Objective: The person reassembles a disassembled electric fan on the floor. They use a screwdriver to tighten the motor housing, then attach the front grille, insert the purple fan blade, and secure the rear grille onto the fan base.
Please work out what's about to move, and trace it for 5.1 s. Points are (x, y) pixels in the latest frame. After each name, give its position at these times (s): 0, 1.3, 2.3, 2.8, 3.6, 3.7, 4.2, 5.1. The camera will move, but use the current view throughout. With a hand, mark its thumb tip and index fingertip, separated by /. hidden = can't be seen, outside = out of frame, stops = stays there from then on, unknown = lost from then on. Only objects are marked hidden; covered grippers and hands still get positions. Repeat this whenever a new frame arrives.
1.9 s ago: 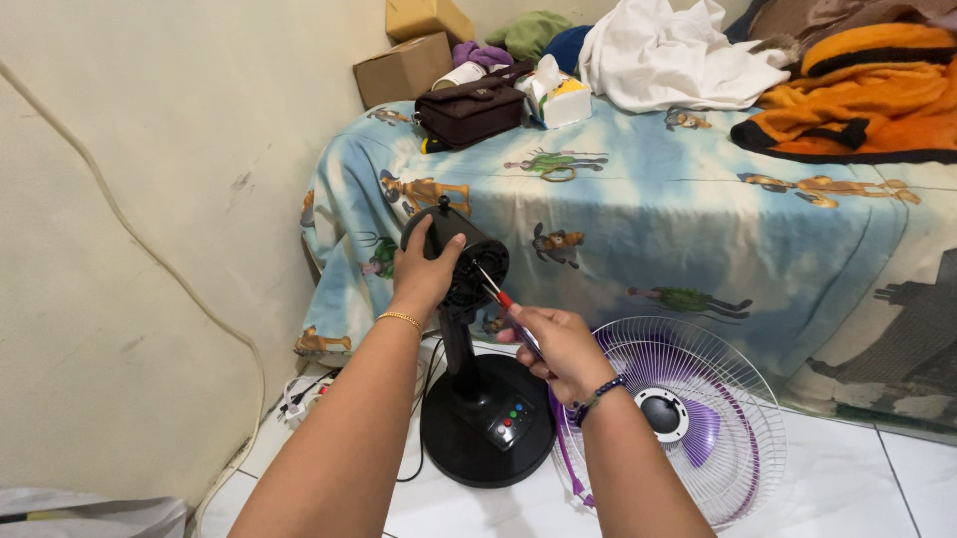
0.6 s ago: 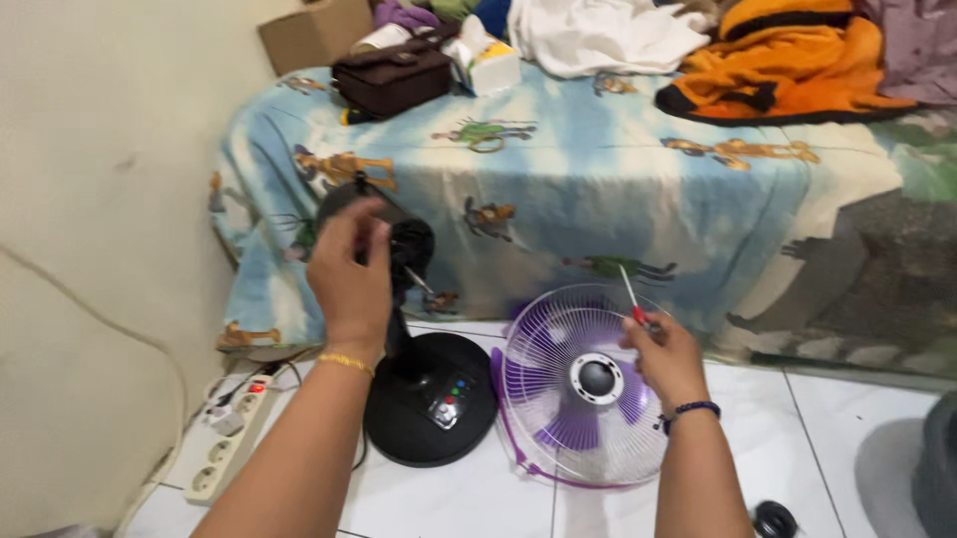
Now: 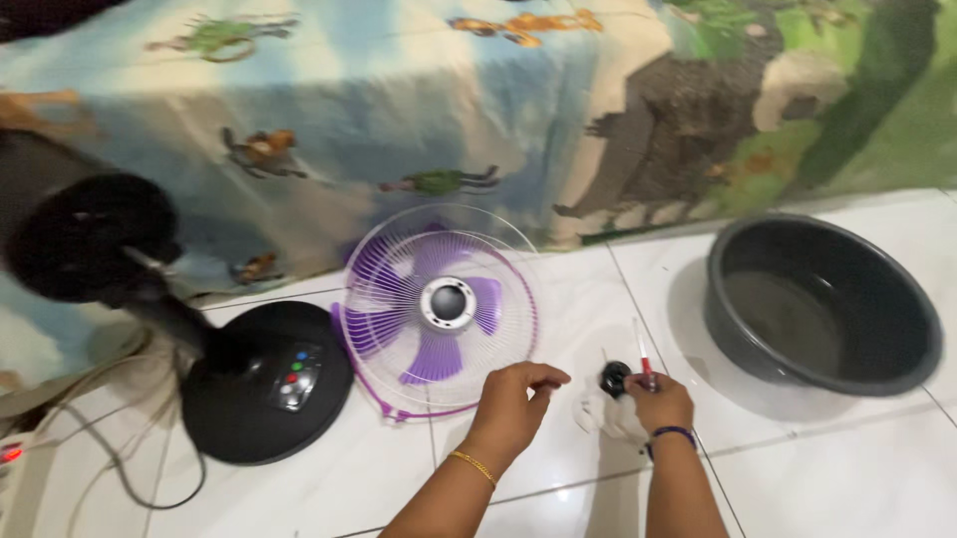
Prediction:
red and purple handled screwdriver: (648, 368) (529, 295) (319, 341) (308, 352) (294, 335) (295, 325) (292, 330) (266, 285)
small silver screw: hidden hidden (238, 290) (225, 297) (180, 280) (186, 260) (194, 272) (178, 226)
left hand: (548, 393)/(563, 369) (464, 310)/(474, 309) (208, 303)/(228, 297) (210, 297)/(226, 297) (213, 289)/(234, 287) (207, 288)/(227, 282) (186, 272)/(213, 262) (49, 202)/(38, 182)
right hand: (625, 380)/(633, 381) (500, 318)/(500, 310) (318, 374)/(312, 322) (311, 383)/(299, 320) (297, 372)/(298, 317) (296, 369)/(301, 315) (288, 371)/(290, 312) (264, 313)/(267, 274)

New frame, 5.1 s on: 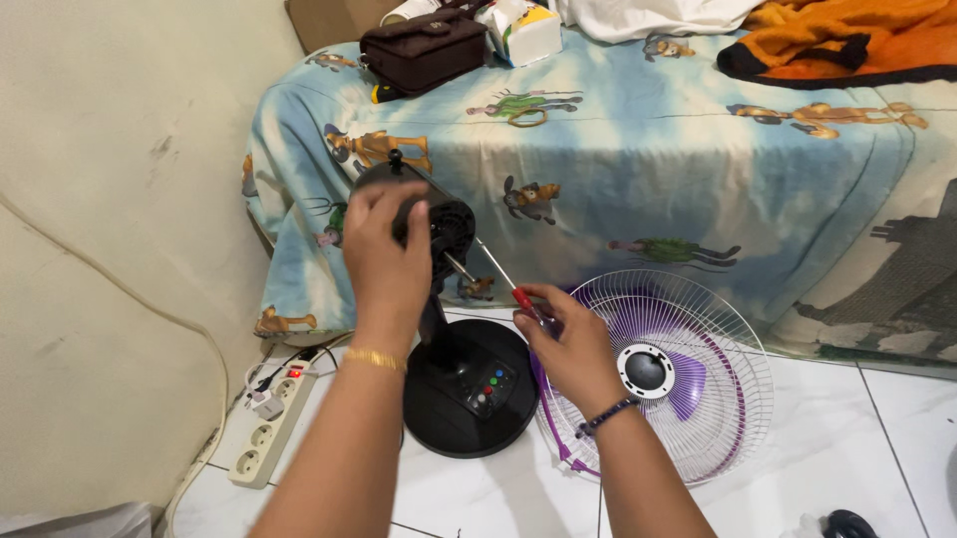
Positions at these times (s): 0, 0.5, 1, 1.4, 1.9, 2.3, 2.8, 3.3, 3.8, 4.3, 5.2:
red and purple handled screwdriver: (522, 297) (504, 289) (502, 285) (497, 279) (499, 270) (499, 269) (497, 267) (496, 272) (498, 269) (490, 277) (477, 283)
small silver screw: (477, 239) (460, 239) (458, 239) (458, 237) (461, 237) hidden hidden hidden hidden hidden (447, 239)
left hand: (426, 210)/(422, 196) (456, 221)/(445, 190) (457, 221)/(444, 191) (455, 221)/(444, 189) (456, 220)/(444, 190) (456, 220)/(445, 189) (456, 221)/(445, 189) (453, 219)/(444, 193) (444, 221)/(434, 195) (443, 221)/(436, 197) (425, 229)/(424, 194)
right hand: (518, 319)/(522, 289) (500, 307)/(507, 279) (498, 303)/(503, 276) (494, 298)/(499, 271) (500, 279)/(501, 267) (499, 283)/(506, 263) (499, 274)/(502, 263) (500, 272)/(496, 269) (501, 265)/(492, 265) (494, 278)/(490, 275) (472, 295)/(470, 281)

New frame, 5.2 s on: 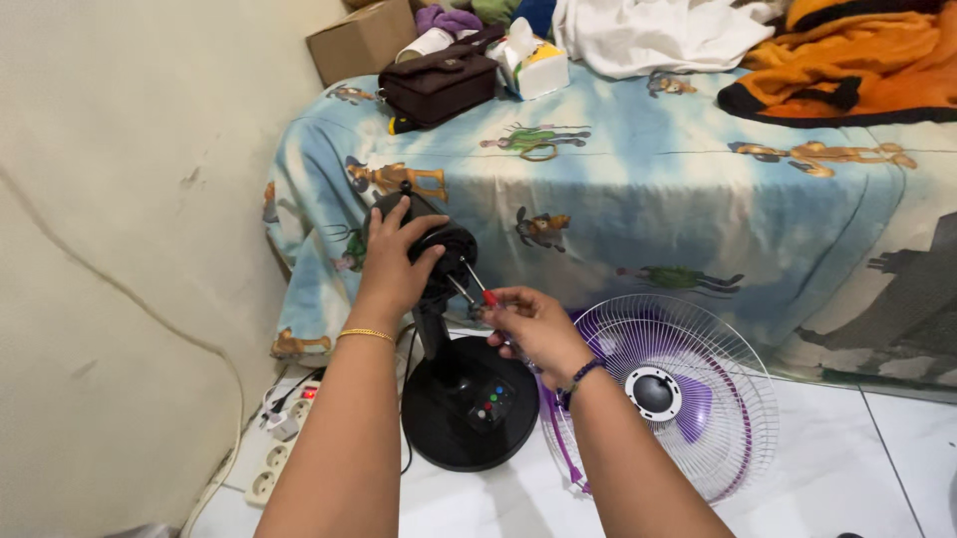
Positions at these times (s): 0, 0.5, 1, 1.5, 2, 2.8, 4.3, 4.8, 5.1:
right hand: (488, 314)/(485, 300) (489, 311)/(484, 305) (500, 295)/(490, 289) (501, 293)/(500, 282) (499, 290)/(502, 284) (504, 288)/(502, 280) (501, 292)/(507, 277) (497, 294)/(506, 276) (501, 283)/(501, 280)

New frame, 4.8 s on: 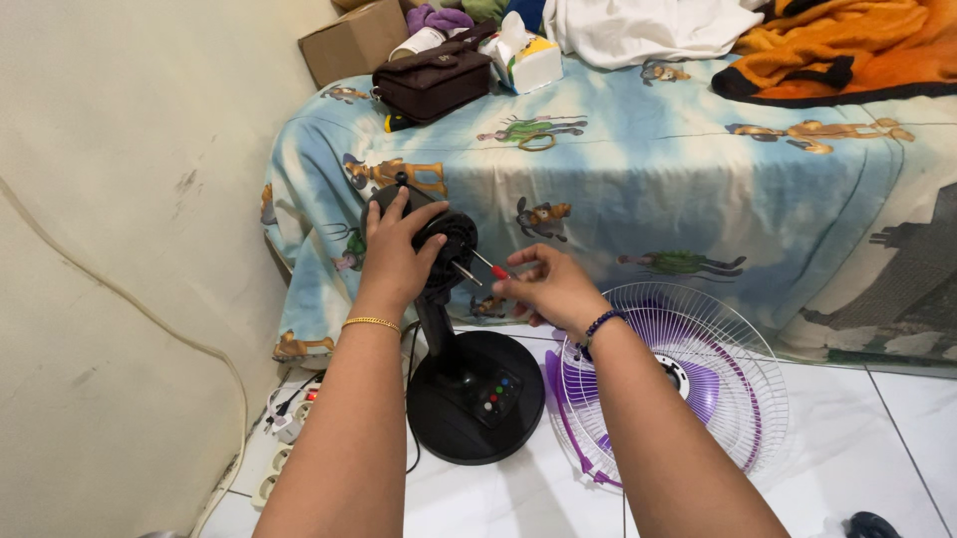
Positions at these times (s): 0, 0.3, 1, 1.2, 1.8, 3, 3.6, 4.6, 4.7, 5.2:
red and purple handled screwdriver: (502, 275) (504, 276) (501, 275) (504, 277) (504, 272) (501, 274) (536, 273) outside (848, 533) (831, 537)
left hand: (445, 242)/(444, 205) (445, 241)/(444, 204) (444, 241)/(443, 204) (444, 241)/(443, 204) (444, 241)/(444, 204) (443, 240)/(445, 206) (427, 209)/(429, 186) (782, 503)/(796, 499) (776, 509)/(789, 505) (759, 497)/(772, 495)
right hand: (503, 282)/(511, 265) (507, 271)/(506, 269) (502, 284)/(503, 275) (508, 275)/(502, 278) (505, 280)/(507, 271) (502, 273)/(495, 283) (531, 290)/(528, 280) outside outside outside

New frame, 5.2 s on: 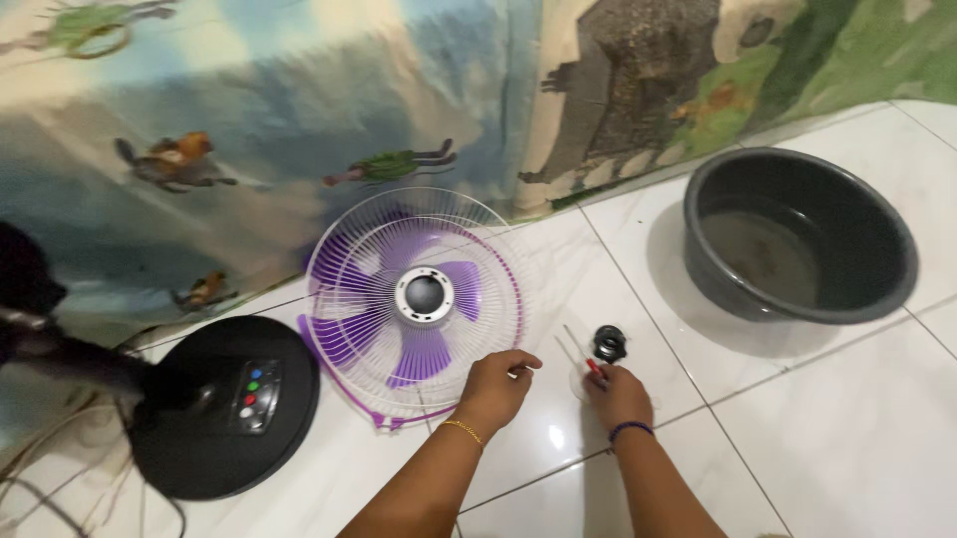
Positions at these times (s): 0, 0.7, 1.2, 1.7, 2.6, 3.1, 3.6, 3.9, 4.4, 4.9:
red and purple handled screwdriver: (592, 366) (470, 277) (236, 334) (247, 384) (247, 381) (245, 387) (182, 396) (134, 379) (107, 358) (104, 353)
small silver screw: hidden hidden hidden (179, 338) (181, 335) (179, 336) (125, 347) (41, 337) (23, 325) (13, 326)
left hand: (527, 374)/(538, 365) (420, 298)/(428, 293) (222, 335)/(245, 332) (143, 342)/(170, 340) (158, 338)/(181, 336) (162, 339)/(183, 336) (110, 357)/(134, 346) (67, 355)/(81, 331) (56, 349)/(55, 316) (56, 351)/(50, 318)
right hand: (587, 380)/(595, 376) (448, 307)/(459, 294) (221, 373)/(238, 325) (245, 407)/(245, 370) (241, 402)/(236, 363) (243, 414)/(253, 385) (186, 425)/(187, 382) (135, 406)/(139, 366) (104, 380)/(112, 342) (104, 376)/(111, 339)

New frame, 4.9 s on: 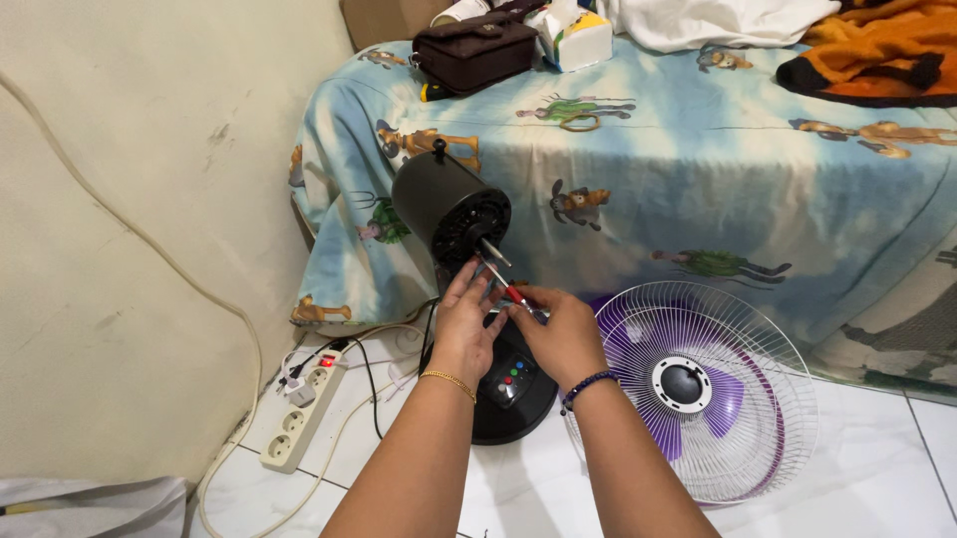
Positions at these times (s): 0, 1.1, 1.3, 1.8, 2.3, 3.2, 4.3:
left hand: (481, 279)/(480, 258) (451, 232)/(459, 189) stops

